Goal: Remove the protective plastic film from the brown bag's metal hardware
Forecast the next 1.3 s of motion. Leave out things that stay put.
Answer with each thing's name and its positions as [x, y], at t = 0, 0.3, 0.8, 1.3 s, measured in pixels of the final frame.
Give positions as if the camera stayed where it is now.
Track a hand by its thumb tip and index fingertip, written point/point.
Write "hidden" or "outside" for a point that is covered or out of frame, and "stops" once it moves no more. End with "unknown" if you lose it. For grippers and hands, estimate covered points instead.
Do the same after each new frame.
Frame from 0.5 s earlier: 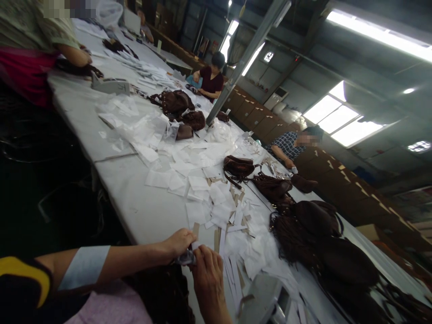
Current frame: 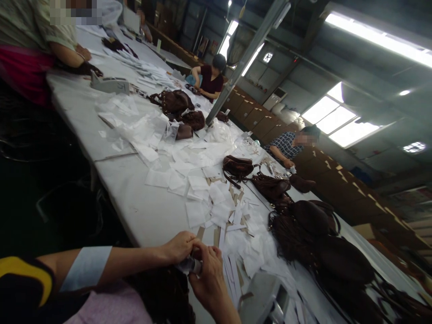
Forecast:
small piece of translucent protective film: [192, 265] [191, 250] hidden hidden
left hand: [199, 244]/[196, 252] [200, 254]/[204, 242] [197, 254]/[197, 226] [195, 264]/[199, 233]
right hand: [198, 273]/[193, 244] [200, 266]/[191, 239] [195, 260]/[202, 236] [193, 258]/[193, 247]

